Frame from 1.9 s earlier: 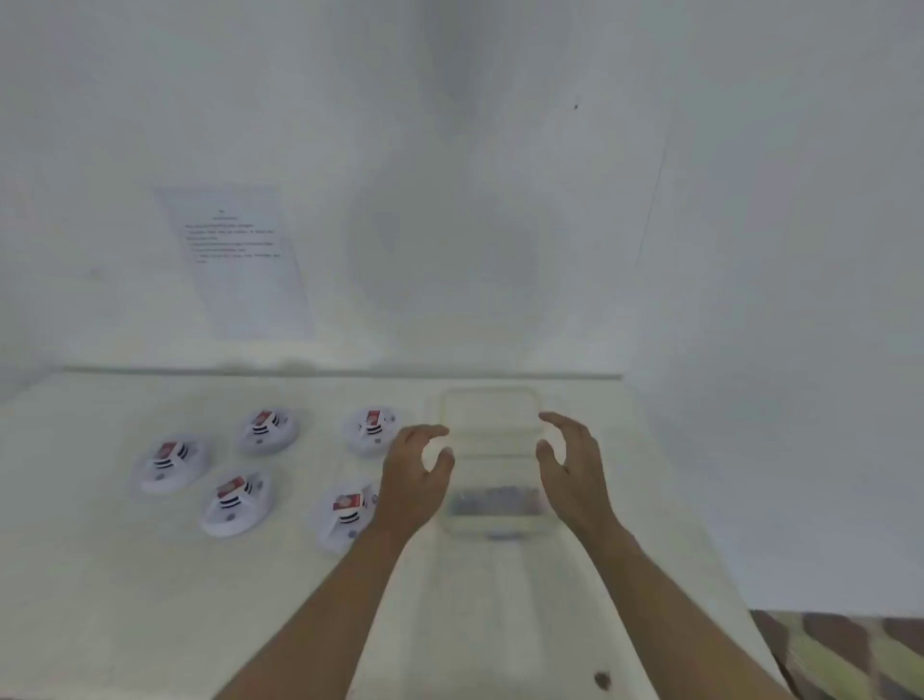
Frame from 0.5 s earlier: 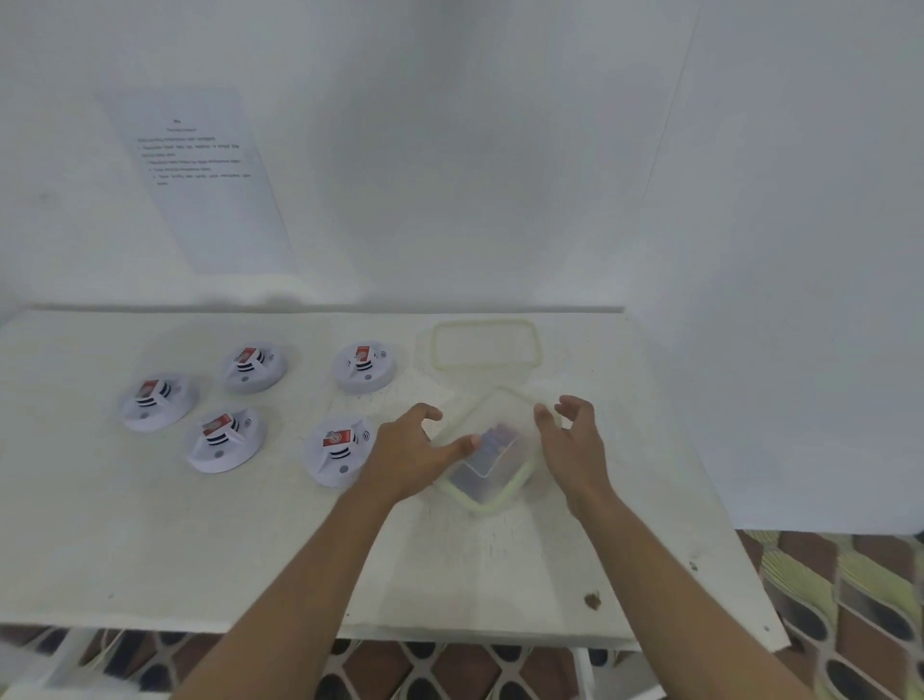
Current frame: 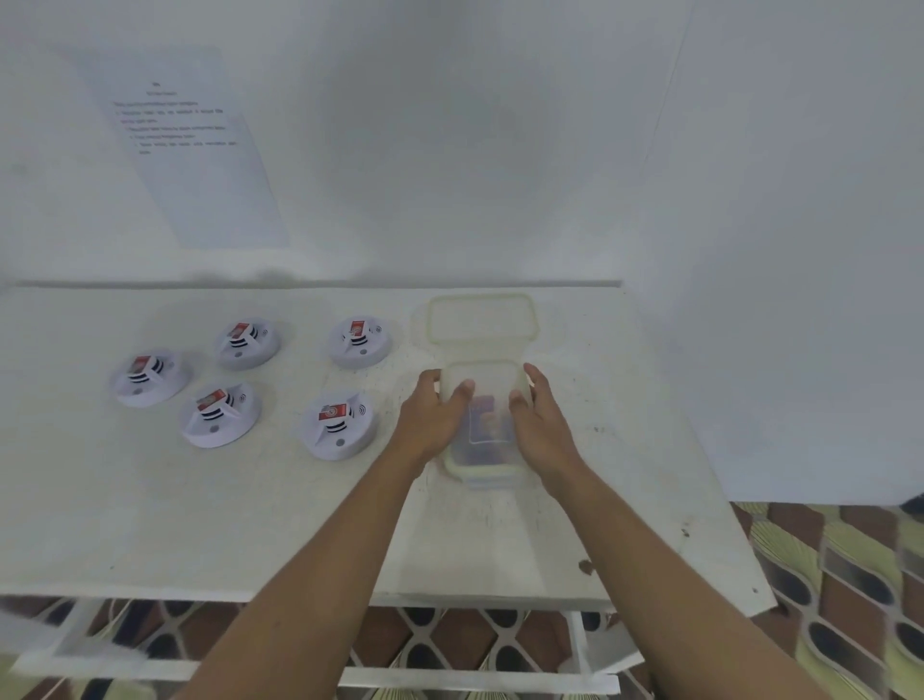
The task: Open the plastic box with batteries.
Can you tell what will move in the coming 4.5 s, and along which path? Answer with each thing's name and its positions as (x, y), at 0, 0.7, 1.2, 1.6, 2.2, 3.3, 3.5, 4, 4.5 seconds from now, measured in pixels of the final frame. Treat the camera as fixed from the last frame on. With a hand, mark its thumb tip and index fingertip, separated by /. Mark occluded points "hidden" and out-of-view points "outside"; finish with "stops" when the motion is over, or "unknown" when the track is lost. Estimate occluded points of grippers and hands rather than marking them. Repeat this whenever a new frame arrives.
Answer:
clear plastic box of batteries: (485, 433) (486, 443) (485, 437) (482, 433) (488, 430) (488, 427) (488, 430) (487, 427) (484, 395)
clear lid with green rim: (485, 419) (486, 429) (485, 417) (482, 414) (490, 416) (489, 412) (489, 417) (488, 411) (485, 379)
left hand: (468, 376)/(450, 373) (471, 389)/(450, 370) (467, 388)/(439, 370) (467, 388)/(438, 372) (481, 401)/(435, 385) (471, 380)/(451, 351) (479, 378)/(459, 355) (459, 387)/(428, 391) (458, 359)/(417, 358)
right hand: (518, 390)/(526, 362) (494, 389)/(493, 368) (537, 388)/(533, 378) (533, 379)/(524, 377) (541, 383)/(561, 377) (516, 376)/(528, 352) (503, 376)/(508, 349) (551, 389)/(547, 386) (540, 354)/(546, 363)

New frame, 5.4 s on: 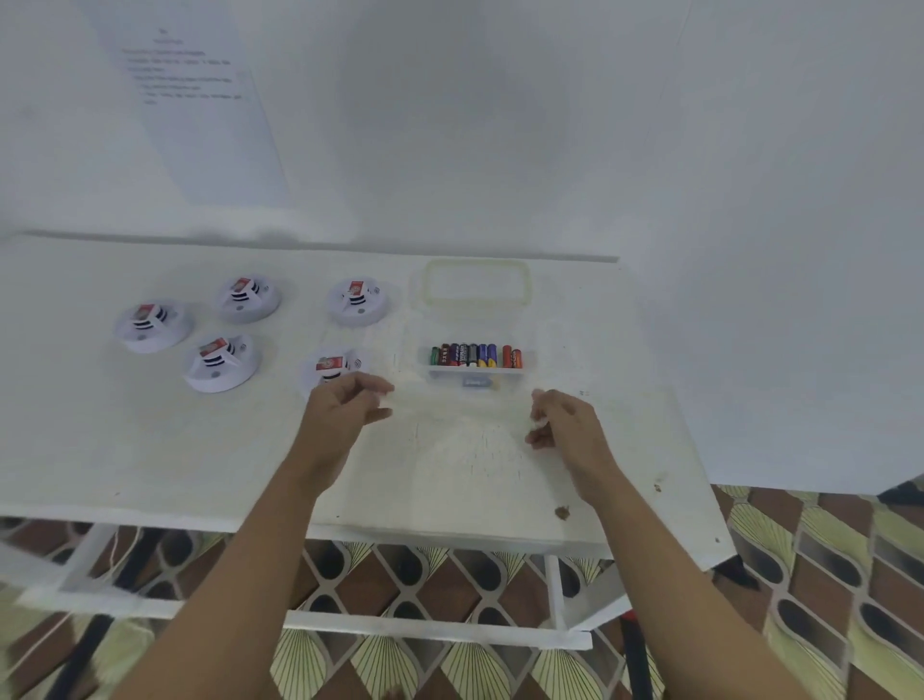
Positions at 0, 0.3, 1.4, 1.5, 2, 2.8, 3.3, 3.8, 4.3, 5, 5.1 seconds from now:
clear lid with green rim: (462, 404) (454, 441) stops
clear plastic box: (476, 296) (476, 296) (476, 296) (476, 296) (476, 296) (476, 290) (488, 282) (482, 278) (481, 284) (489, 277) (488, 278)
clear lid with green rim: (476, 281) (476, 281) (476, 281) (476, 281) (476, 281) (477, 277) (489, 268) (483, 267) (482, 274) (490, 265) (489, 266)
left hand: (373, 393)/(390, 393) (402, 417)/(394, 402) (422, 348)/(428, 339) (431, 326)/(437, 319) (443, 268)/(429, 259) (466, 261)/(447, 247) (489, 253)/(455, 246) (479, 226)/(460, 240) (478, 245)/(464, 242) (479, 240)/(456, 253) (474, 247)/(450, 250)
right hand: (538, 389)/(536, 422) (508, 430)/(507, 403) (470, 371)/(472, 373) (466, 364)/(463, 353) (499, 287)/(507, 266) (513, 252)/(507, 252) (514, 246)/(528, 244) (509, 249)/(522, 241) (504, 250)/(502, 246) (526, 249)/(533, 238) (525, 248)/(531, 237)

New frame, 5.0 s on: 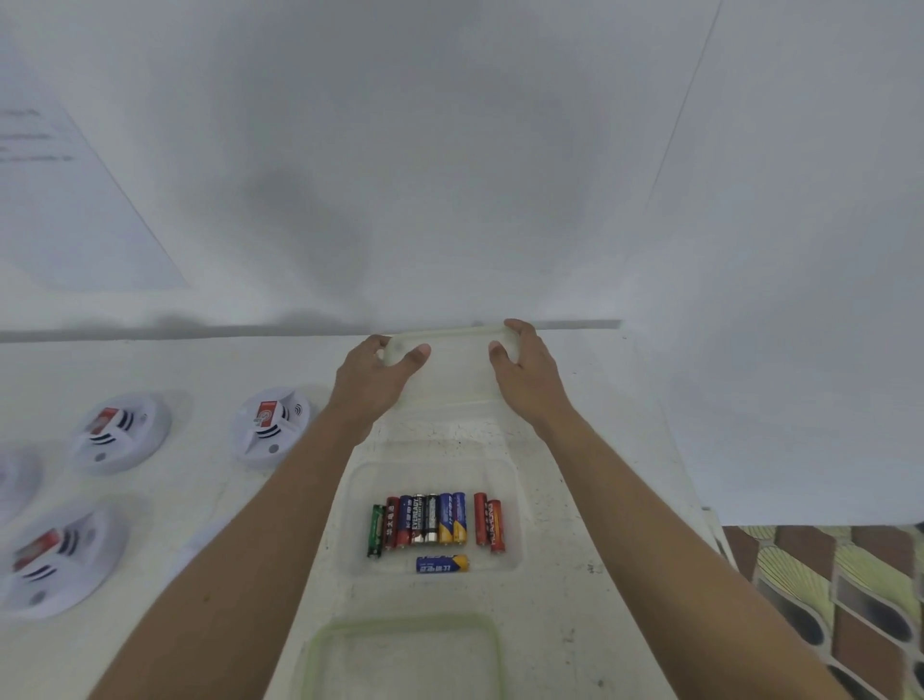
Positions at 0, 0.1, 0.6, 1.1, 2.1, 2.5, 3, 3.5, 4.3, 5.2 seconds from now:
clear plastic box: (450, 382) (450, 383) (452, 386) (440, 382) (443, 396) (435, 395) stops
clear lid with green rim: (450, 365) (450, 365) (451, 369) (440, 364) (442, 380) (434, 377) (428, 357) (363, 475) outside outside
left hand: (431, 340)/(405, 345) (426, 345)/(397, 341) (443, 348)/(396, 341) (435, 338)/(403, 323) (411, 354)/(379, 370) (384, 350)/(356, 369) (337, 334)/(342, 350) (238, 441)/(281, 420) (258, 647)/(268, 603) (339, 669)/(315, 632)
right hand: (498, 341)/(509, 318) (497, 340)/(506, 317) (491, 340)/(507, 321) (480, 340)/(479, 328) (495, 355)/(509, 335) (487, 354)/(510, 357) (529, 333)/(515, 333) (518, 433)/(492, 425) (469, 646)/(464, 578) (521, 684)/(538, 623)

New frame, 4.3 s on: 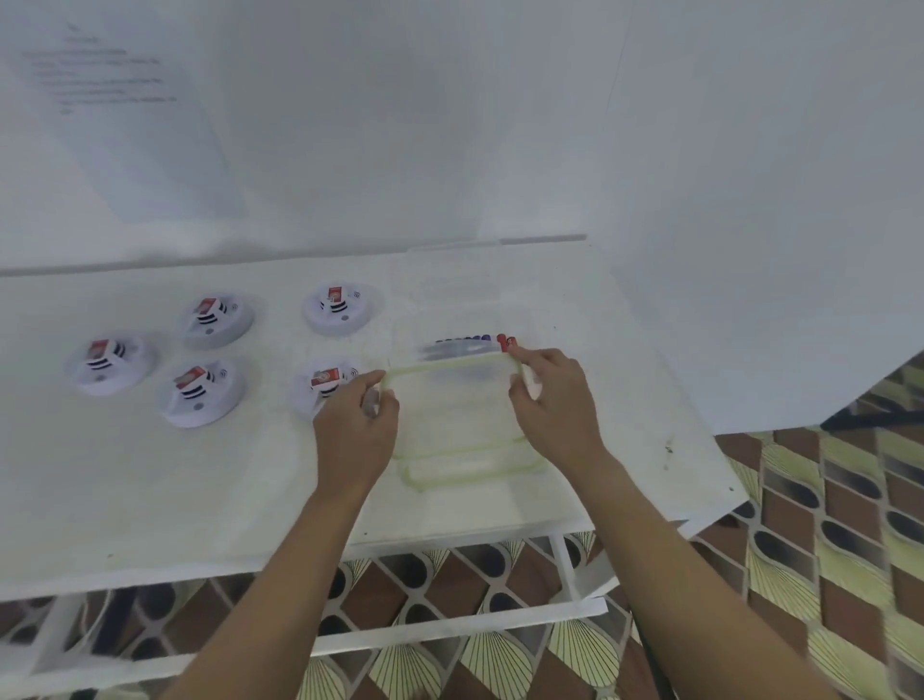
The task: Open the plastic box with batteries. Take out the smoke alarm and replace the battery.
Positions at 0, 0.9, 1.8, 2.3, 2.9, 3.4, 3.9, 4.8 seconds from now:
clear lid with green rim: (455, 408) (491, 436) stops
white round smoke alarm: (326, 390) (326, 390) (325, 389) (336, 388) (300, 375) (322, 388) (357, 377) (389, 337)
white mounting plate: hidden hidden hidden hidden (262, 370) (290, 379) (329, 366) (313, 395)
left hand: (383, 390)/(382, 373) (430, 413)/(406, 406) (269, 442)/(254, 421) (265, 446)/(266, 410) (250, 380)/(271, 378) (297, 398)/(291, 359) (329, 398)/(324, 349) (317, 411)/(306, 384)
right hand: (515, 378)/(507, 345) (546, 409)/(551, 388) (310, 405)/(319, 358) (313, 426)/(319, 351) (262, 395)/(289, 346) (315, 436)/(306, 358) (353, 423)/(338, 342) (370, 383)/(381, 304)

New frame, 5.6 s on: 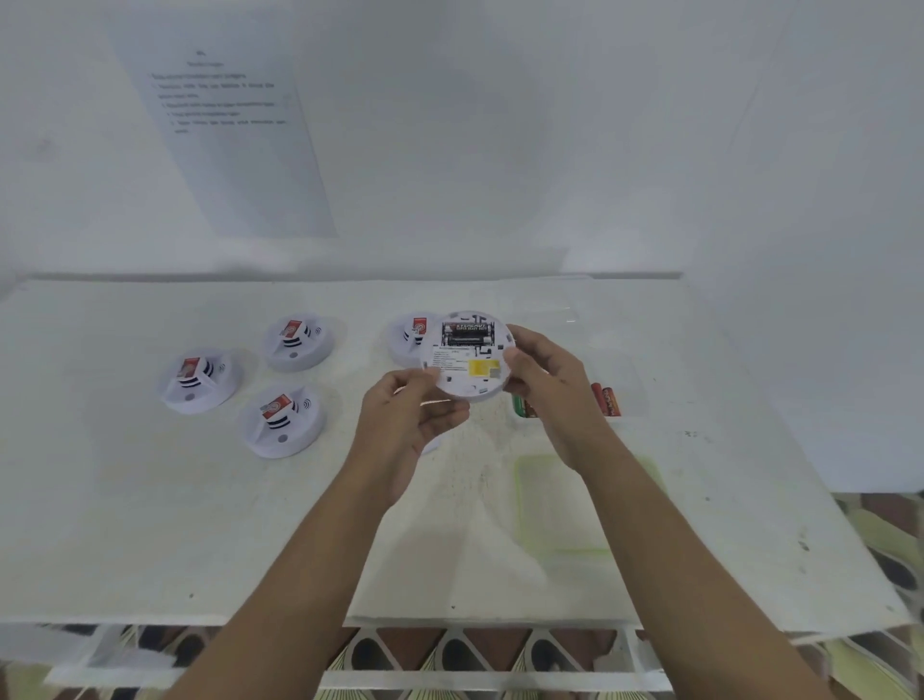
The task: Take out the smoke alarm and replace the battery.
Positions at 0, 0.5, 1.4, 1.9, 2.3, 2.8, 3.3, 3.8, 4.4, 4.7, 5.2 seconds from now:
white round smoke alarm: (468, 355) (502, 413) (534, 372) (593, 327) (609, 311) (622, 275) (618, 271) (617, 281) (634, 285) (631, 291) (617, 288)
black AA battery: (468, 329) (476, 413) (513, 372) (579, 325) (600, 293) (551, 292) (536, 313) (522, 314) stops
black AA battery: (468, 339) (486, 411) (514, 375) (574, 332) (590, 313) (609, 262) (605, 258) (599, 274) (603, 283) (608, 280) (576, 247)
left hand: (436, 374)/(443, 377) (463, 394)/(464, 384) (500, 352)/(521, 346) (567, 295)/(573, 305) (598, 286)/(577, 283) (550, 291)/(540, 282) (539, 292)/(530, 287) (589, 279)/(600, 266) (608, 286)/(610, 277) (616, 285)/(615, 270) (565, 248)/(569, 239)
right hand: (504, 354)/(495, 334) (497, 363)/(482, 359) (538, 430)/(532, 331) (585, 373)/(593, 290) (603, 356)/(614, 275) (596, 311)/(637, 255) (593, 306)/(629, 254) (603, 322)/(621, 256) (626, 325)/(625, 266) (619, 333)/(631, 267) (602, 327)/(622, 264)

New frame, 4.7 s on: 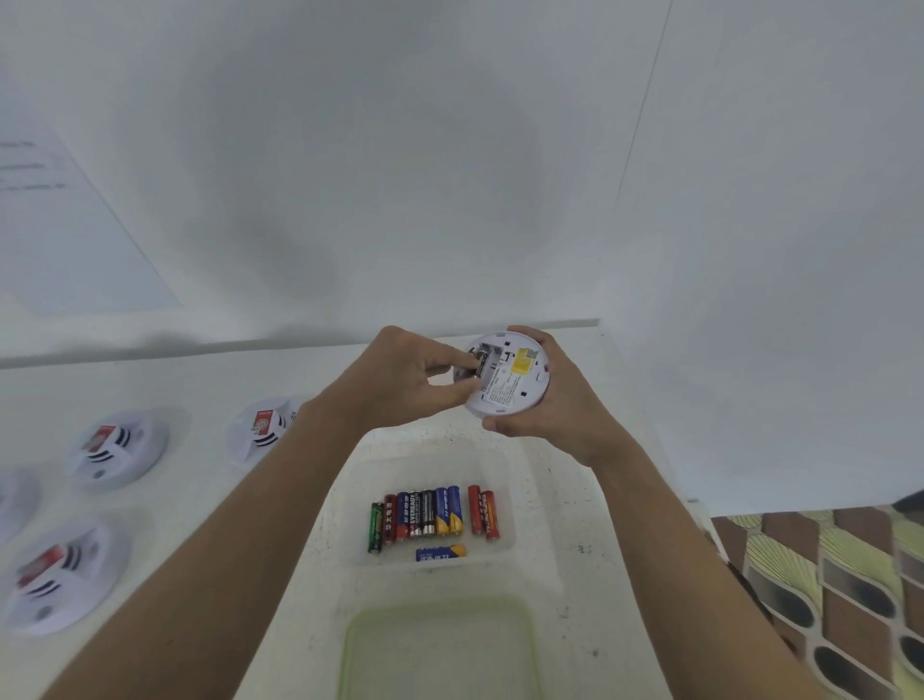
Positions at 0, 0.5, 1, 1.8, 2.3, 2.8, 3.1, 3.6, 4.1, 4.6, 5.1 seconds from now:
white round smoke alarm: (505, 374) (489, 371) (490, 363) (497, 372) (511, 399) (530, 425) (530, 434) (481, 455) (440, 477) (433, 494) (469, 475)
black AA battery: (466, 369) (429, 327) (400, 400) stops
blue and yellow AA battery: (455, 509) (455, 509) (455, 509) (455, 509) (455, 509) (459, 507) (458, 517) (389, 445) (407, 468) (425, 475) (456, 460)
left hand: (474, 378)/(478, 355) (415, 330)/(419, 318) (410, 378)/(393, 375) (444, 404)/(442, 388) (461, 492)/(451, 486) (454, 528)/(463, 502) (449, 528)/(465, 508) (389, 459)/(391, 447) (381, 468)/(378, 452) (417, 464)/(432, 444) (447, 464)/(462, 438)
right hand: (492, 430)/(506, 343) (471, 423)/(496, 338) (470, 415)/(502, 333) (471, 422)/(512, 343) (481, 450)/(527, 369) (494, 474)/(550, 389) (495, 487)/(550, 399) (456, 525)/(499, 418) (416, 557)/(455, 432) (403, 566)/(445, 441) (449, 548)/(480, 431)

